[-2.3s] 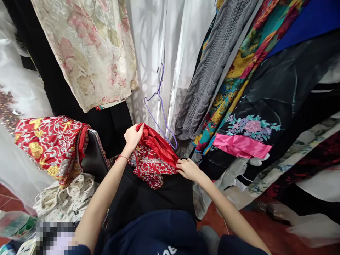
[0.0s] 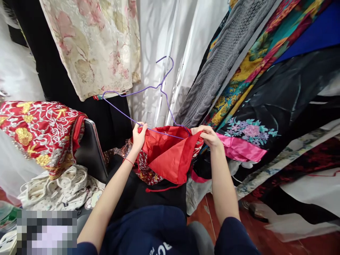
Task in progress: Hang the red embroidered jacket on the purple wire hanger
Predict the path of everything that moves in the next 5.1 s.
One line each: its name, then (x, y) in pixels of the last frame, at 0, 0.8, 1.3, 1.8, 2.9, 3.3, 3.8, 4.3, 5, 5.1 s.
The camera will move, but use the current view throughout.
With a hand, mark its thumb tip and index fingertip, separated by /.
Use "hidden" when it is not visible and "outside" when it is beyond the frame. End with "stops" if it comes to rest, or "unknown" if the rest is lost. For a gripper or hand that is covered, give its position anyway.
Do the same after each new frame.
red embroidered garment with drawstring: (166, 156) (160, 150) (154, 149) (155, 147) (154, 142) (158, 146) (158, 147) (153, 143) (156, 145) (156, 144)
purple wire hanger: (157, 96) (157, 95) (158, 95) (163, 97) (162, 96) (167, 96) stops
left hand: (147, 125)/(144, 127) (148, 125)/(146, 127) (138, 138)/(131, 137) (123, 119)/(123, 121) (110, 98)/(110, 95) (134, 104)/(137, 100) (138, 102)/(140, 99) (124, 107)/(126, 104) unknown
right hand: (200, 135)/(197, 137) (175, 109)/(172, 110) (167, 113)/(166, 117) (179, 116)/(177, 118) (179, 118)/(177, 120) (186, 117)/(183, 118) (188, 115)/(187, 117) (182, 134)/(176, 124) (186, 118)/(189, 111) (187, 119)/(189, 115)

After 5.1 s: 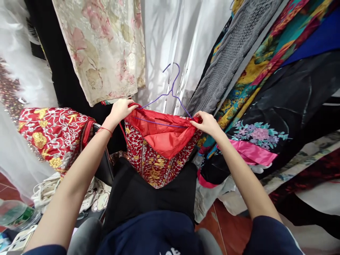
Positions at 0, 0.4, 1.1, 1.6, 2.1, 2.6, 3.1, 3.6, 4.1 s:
left hand: (137, 106)/(135, 107) (130, 99)/(129, 105) (129, 112)/(133, 99) (138, 112)/(140, 112) (142, 112)/(141, 109) (140, 111)/(138, 107) (142, 145)/(139, 146) (148, 147)/(147, 149) (149, 145)/(149, 146)
right hand: (192, 122)/(193, 118) (206, 108)/(204, 111) (198, 134)/(189, 123) (157, 119)/(153, 117) (142, 110)/(147, 109) (141, 105)/(144, 108) (144, 104)/(145, 108) stops

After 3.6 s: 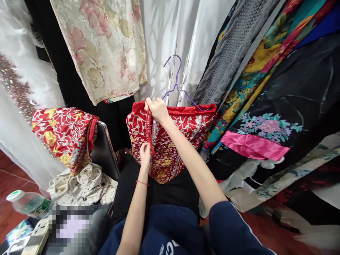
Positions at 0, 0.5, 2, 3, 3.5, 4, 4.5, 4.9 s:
red embroidered garment with drawstring: (169, 142) (170, 141) (168, 140) (171, 139) (171, 139) (171, 135) (168, 125) (168, 125)
left hand: (151, 143)/(150, 146) (152, 141)/(152, 143) (149, 139)/(149, 139) (144, 140)/(142, 140) (146, 142)/(147, 139) (148, 137)/(147, 141) (145, 130)/(145, 132) (147, 120)/(147, 118)
right hand: (145, 101)/(147, 106) (146, 102)/(147, 106) (144, 105)/(144, 108) (144, 131)/(144, 137) (143, 133)/(143, 139) unknown

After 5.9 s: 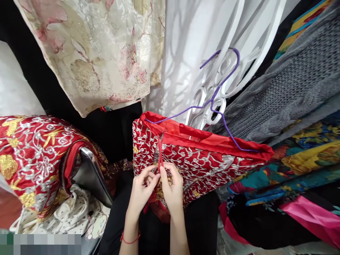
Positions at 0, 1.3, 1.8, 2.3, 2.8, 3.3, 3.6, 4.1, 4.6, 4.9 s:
left hand: (158, 175)/(157, 167) (148, 173)/(154, 164) (155, 168)/(152, 161) (148, 166)/(142, 163) (155, 170)/(154, 167) (136, 168)/(141, 168) (131, 167)/(141, 169) (156, 164)/(157, 167) (145, 135)/(149, 131) (146, 148)/(159, 159)
right hand: (162, 169)/(158, 170) (155, 165)/(149, 168) (153, 169)/(156, 167) (154, 167)/(153, 171) (156, 171)/(151, 174) (162, 168)/(157, 169) (170, 166)/(168, 165) (165, 169)/(164, 167) (161, 156)/(158, 157) (168, 150)/(163, 152)

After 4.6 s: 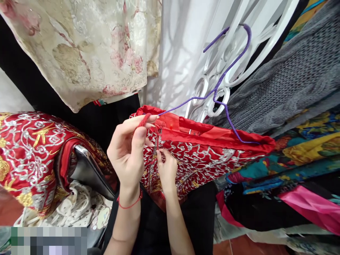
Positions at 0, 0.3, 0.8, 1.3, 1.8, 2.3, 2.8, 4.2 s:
red embroidered garment with drawstring: (189, 154) (191, 154) (195, 155) (183, 160) (185, 156) (188, 158) (190, 159) (186, 161)
left hand: (143, 132)/(146, 127) (144, 145)/(158, 155) (161, 134)/(160, 130) (161, 127)/(160, 129) (149, 134)/(154, 138) (149, 130)/(150, 131) (164, 148)/(158, 143) (162, 141)/(162, 141)
right hand: (160, 151)/(157, 152) (167, 145)/(162, 147) (165, 130)/(162, 132) (174, 124)/(171, 126) (176, 128)/(173, 134) (173, 134)/(163, 131) (170, 138)/(161, 130) (174, 132)/(167, 135)

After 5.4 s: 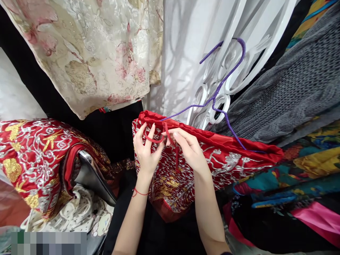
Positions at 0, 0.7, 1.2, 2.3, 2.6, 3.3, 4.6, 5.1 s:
left hand: (162, 140)/(155, 127) (150, 132)/(155, 133) (149, 130)/(150, 129) (166, 138)/(162, 140) (156, 128)/(154, 131) (144, 130)/(141, 129) (139, 116)/(137, 114) (140, 117)/(135, 115)
right hand: (173, 134)/(163, 137) (174, 125)/(170, 133) (170, 138)/(168, 141) (167, 135)/(161, 132) (177, 133)/(173, 133) (187, 139)/(187, 141) (257, 143)/(260, 146) (257, 140)/(263, 142)

